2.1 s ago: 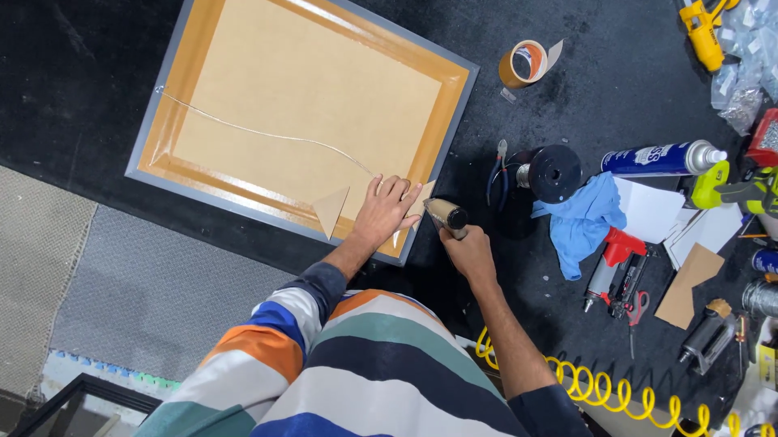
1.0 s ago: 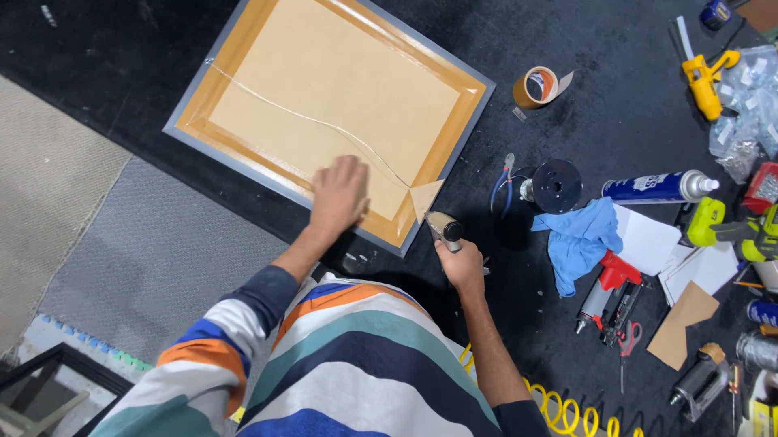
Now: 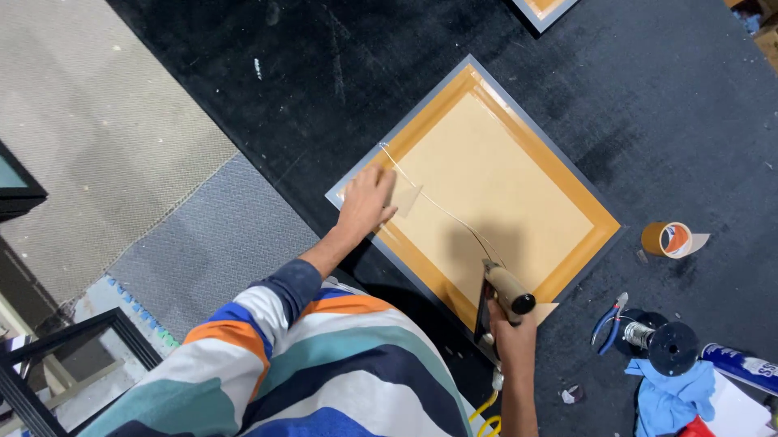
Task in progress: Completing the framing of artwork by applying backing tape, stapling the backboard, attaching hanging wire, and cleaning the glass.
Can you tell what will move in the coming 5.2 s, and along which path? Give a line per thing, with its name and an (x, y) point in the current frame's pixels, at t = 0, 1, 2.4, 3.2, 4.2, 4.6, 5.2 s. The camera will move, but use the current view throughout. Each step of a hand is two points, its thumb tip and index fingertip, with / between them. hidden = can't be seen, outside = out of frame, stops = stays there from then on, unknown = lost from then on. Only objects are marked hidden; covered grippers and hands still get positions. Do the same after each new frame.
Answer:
pneumatic staple gun: (503, 295) (413, 137) (414, 138) (389, 159) (554, 387) (569, 435) (569, 435)
small brown cardboard triangle: (406, 197) (391, 142) stops
left hand: (392, 209)/(387, 181) (380, 157)/(379, 139) (382, 155)/(377, 139) (367, 155)/(374, 144) (351, 145)/(362, 133) (400, 231)/(411, 215) outside
right hand: (492, 303)/(500, 303) (410, 150)/(417, 154) (411, 149)/(419, 156) (386, 172)/(393, 179) (530, 389)/(561, 388) outside/(631, 433) outside

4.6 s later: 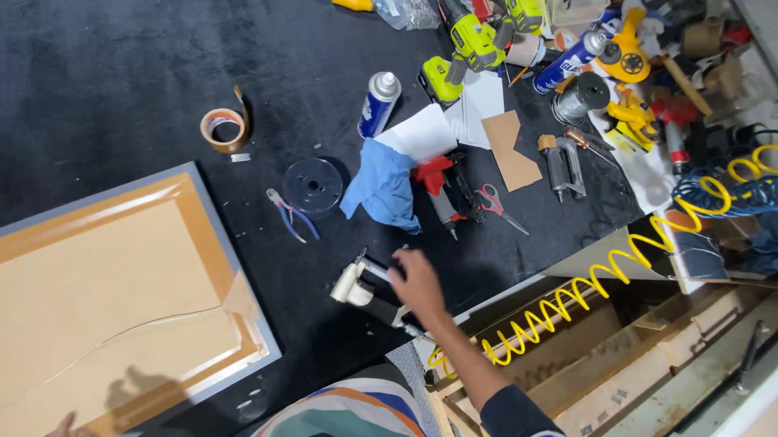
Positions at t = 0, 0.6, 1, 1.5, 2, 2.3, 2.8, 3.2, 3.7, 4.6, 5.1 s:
single notched brown cardboard piece: (509, 151) (512, 141) (470, 161) (510, 176) stops
stack of notched cardboard corner blanks: (477, 109) (477, 109) (477, 109) (477, 109) (486, 104) (521, 102) (455, 175) (327, 265) (180, 323) (64, 335) (64, 335)
white and brown cardboard corner protector: hidden hidden hidden hidden hidden hidden hidden hidden (238, 307) (300, 376) (287, 363)
white cardboard sheet: hidden hidden hidden hidden (503, 94) (531, 89) (508, 106) stops
left hand: (94, 420)/(84, 398) (405, 233)/(417, 228) (455, 202)/(438, 182) (410, 232)/(408, 218) (393, 251)/(395, 238) (400, 247)/(404, 234) (384, 209)/(402, 210) (318, 262)/(338, 251) (151, 346)/(173, 334) (225, 325)/(218, 319) (227, 398)/(233, 353)
right hand: (394, 270)/(396, 253) (497, 165)/(526, 143) (454, 165)/(488, 145) (472, 151)/(458, 116) (484, 144)/(476, 113) (502, 137)/(504, 120) (491, 220)/(485, 195) (374, 281)/(369, 259) (271, 358)/(279, 339) (303, 425)/(316, 411) (280, 399)/(294, 382)

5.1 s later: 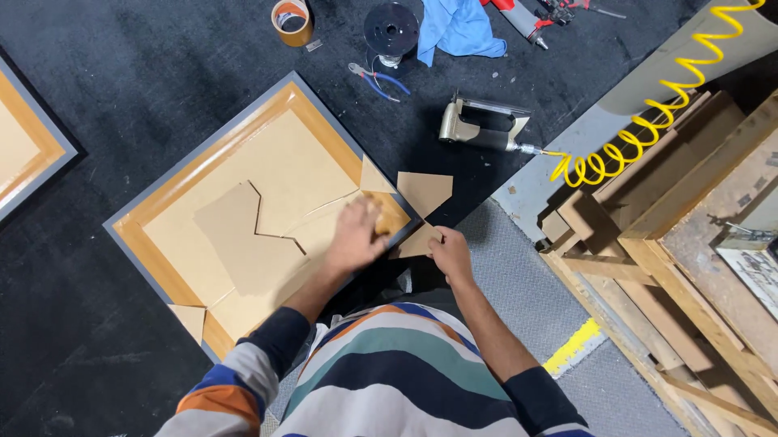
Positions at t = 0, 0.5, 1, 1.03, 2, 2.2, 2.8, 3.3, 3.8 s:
pneumatic staple gun: (483, 126) (483, 126) (483, 126) (483, 126) (483, 126) (483, 126) (459, 125) (425, 173) (447, 136)
white and brown cardboard corner protector: (422, 212) (419, 208) (412, 209) (412, 209) (403, 206) stops
left hand: (388, 239)/(379, 205) (396, 250)/(394, 211) (398, 244)/(393, 210) (399, 244)/(392, 210) (406, 231)/(397, 203) (407, 228)/(399, 204) (429, 207)/(390, 198) (426, 207)/(387, 196) (409, 203)/(380, 201)
right hand: (428, 240)/(433, 228) (425, 224)/(426, 224) (423, 199)/(415, 197) (421, 202)/(412, 199) (415, 210)/(416, 202) (436, 177)/(430, 171) (468, 138)/(461, 126) (439, 179)/(449, 172) (464, 148)/(447, 124)

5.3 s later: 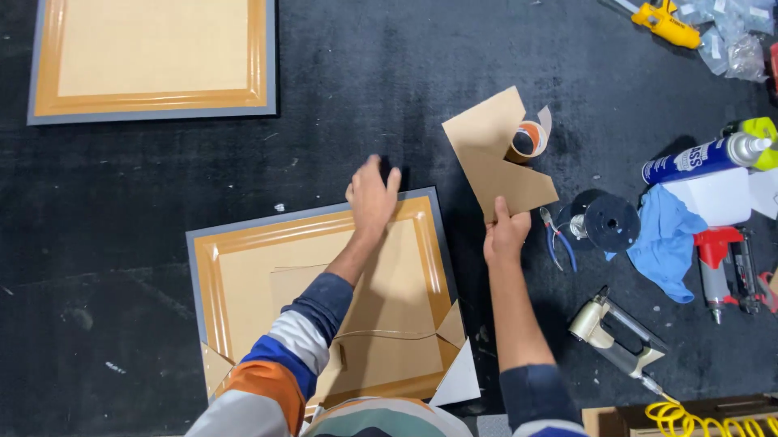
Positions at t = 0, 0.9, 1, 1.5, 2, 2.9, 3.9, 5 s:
pneumatic staple gun: (614, 334) (614, 334) (614, 334) (614, 334) (603, 326) (440, 230) (511, 296) hidden
grey picture frame with hanging wire: (328, 316) (328, 316) (328, 316) (328, 316) (328, 316) (328, 316) (328, 316) (349, 294)
white and brown cardboard corner protector: (492, 158) (436, 192) (436, 196) (433, 208) stops
left hand: (401, 176)/(384, 165) (414, 192)/(410, 189) (414, 195)/(409, 194) (424, 208)/(429, 203) (436, 209)/(451, 202) (442, 213)/(452, 205) (308, 288)/(278, 258) (176, 231)/(176, 231)
right hand: (492, 196)/(506, 192) (445, 224)/(447, 202) (445, 224)/(450, 196) (449, 240)/(439, 239) (590, 357)/(607, 321) (452, 233)/(468, 251) (515, 289)/(550, 271) (256, 224)/(276, 205)

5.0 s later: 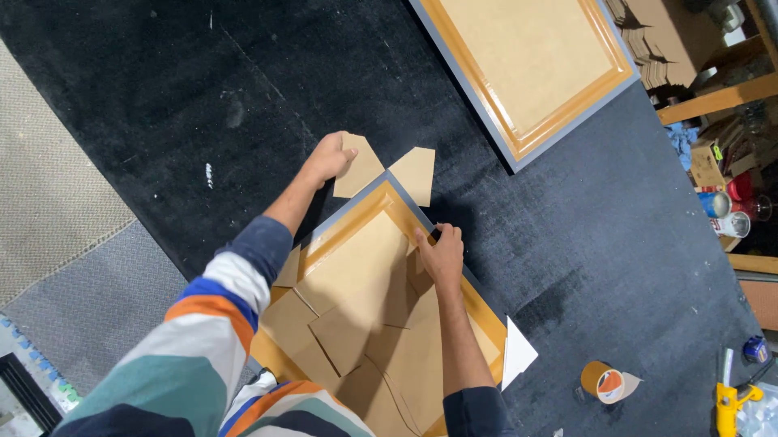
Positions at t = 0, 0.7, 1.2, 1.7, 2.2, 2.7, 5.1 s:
pneumatic staple gun: hidden hidden hidden outside outside (419, 280) hidden
grey picture frame with hanging wire: (377, 316) (385, 331) stops
white and brown cardboard corner protector: (379, 170) (391, 177) (401, 206) (404, 227) (413, 231) (412, 235) (416, 239)
left hand: (358, 152)/(355, 148) (372, 193)/(382, 182) (387, 222)/(389, 194) (388, 234)/(401, 200) (405, 239)/(410, 210) (411, 249)/(417, 217) (218, 384)/(212, 373)
right hand: (420, 228)/(437, 228) (402, 190)/(400, 184) (404, 331)/(405, 316) outside outside (432, 259)/(431, 277) outside

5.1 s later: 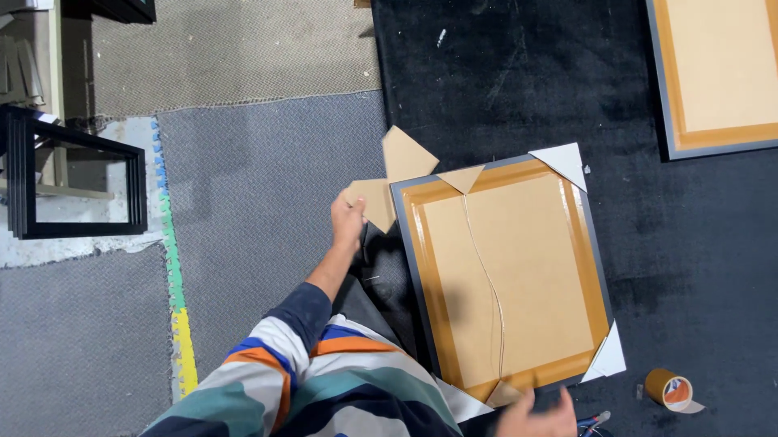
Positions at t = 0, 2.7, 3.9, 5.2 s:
pneumatic staple gun: hidden outside (457, 185) outside
white and brown cardboard corner protector: (387, 180) (440, 175) (446, 161) (432, 182)
left hand: (362, 197)/(360, 188) (440, 196)/(433, 160) (442, 191)/(434, 157) (484, 299)/(489, 288)
right hand: (527, 371)/(560, 370) (534, 427)/(529, 434) (452, 191)/(457, 203) unknown

